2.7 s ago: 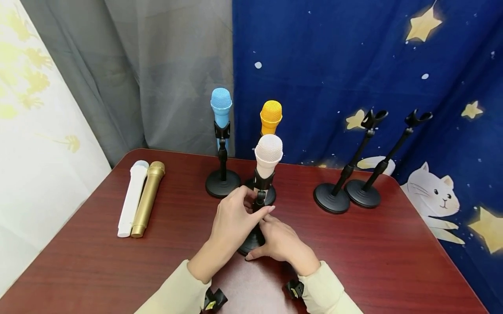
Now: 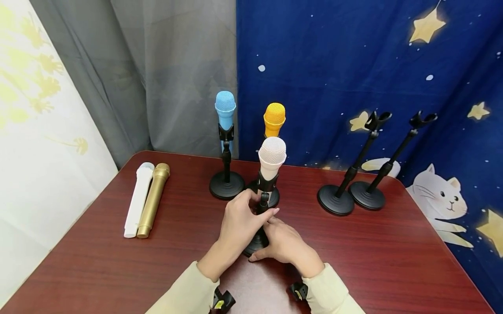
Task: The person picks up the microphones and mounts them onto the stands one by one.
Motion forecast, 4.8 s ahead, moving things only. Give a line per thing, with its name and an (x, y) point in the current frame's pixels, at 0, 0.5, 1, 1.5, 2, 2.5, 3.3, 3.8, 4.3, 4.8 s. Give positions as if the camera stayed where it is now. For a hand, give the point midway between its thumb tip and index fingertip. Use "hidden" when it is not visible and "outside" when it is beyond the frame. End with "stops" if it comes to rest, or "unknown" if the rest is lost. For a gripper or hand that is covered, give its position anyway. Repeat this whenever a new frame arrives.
left hand: (265, 207) (266, 208) (267, 209) (267, 211) (266, 211) (267, 210) (265, 209) (247, 242) (249, 246) (250, 248)

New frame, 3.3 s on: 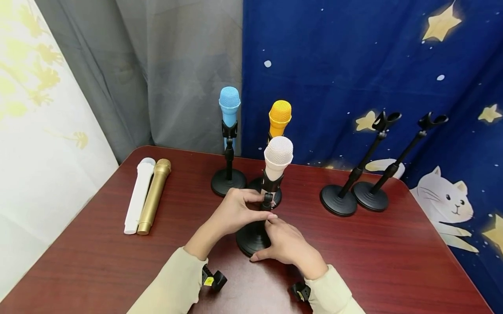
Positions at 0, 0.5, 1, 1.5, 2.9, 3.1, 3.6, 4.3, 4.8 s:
pale pink microphone: (275, 168) (275, 169) (277, 170) (279, 170) (314, 158) (317, 155) (324, 147) (324, 136) (324, 136)
black microphone stand: (261, 222) (261, 221) (264, 222) (266, 222) (296, 206) (299, 203) (305, 193) (307, 181) (306, 183)
left hand: (269, 209) (249, 242) (251, 246) (252, 248) (283, 232) (286, 228) (292, 217) (295, 203) (279, 207)
right hand: (253, 239) (251, 239) (252, 241) (253, 243) (289, 235) (292, 232) (298, 218) (299, 201) (311, 188)

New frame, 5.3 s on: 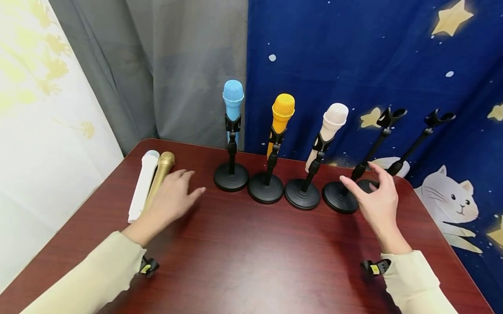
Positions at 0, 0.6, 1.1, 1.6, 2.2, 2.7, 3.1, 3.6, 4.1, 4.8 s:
gold microphone: (158, 182) (158, 182) (159, 188) (162, 188) (158, 178) (175, 175) (204, 175) (232, 164) (257, 136) (277, 108)
black microphone stand: (358, 172) (358, 172) (358, 172) (357, 173) (357, 175) (358, 190) (349, 200) (320, 209) (287, 211) (264, 210)
left hand: (192, 180) (161, 168) (161, 170) (162, 181) (156, 168) (177, 159) (205, 155) (235, 158) (258, 131) (283, 110)
right hand: (353, 169) (376, 158) (371, 158) (364, 158) (357, 167) (355, 184) (342, 196) (313, 204) (281, 207) (255, 207)

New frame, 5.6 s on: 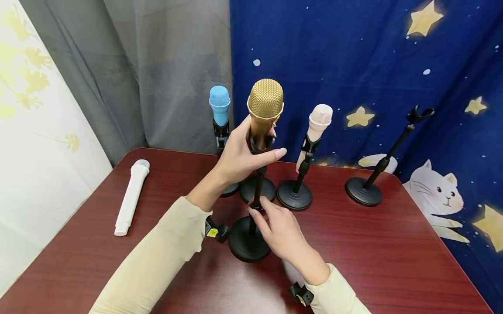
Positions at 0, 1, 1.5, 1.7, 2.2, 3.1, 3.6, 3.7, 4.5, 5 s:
left hand: (273, 139) (273, 141) (275, 146) (275, 146) (276, 148) (250, 185) (256, 210) stops
right hand: (246, 211) (245, 211) (246, 211) (246, 211) (245, 212) (243, 246) stops

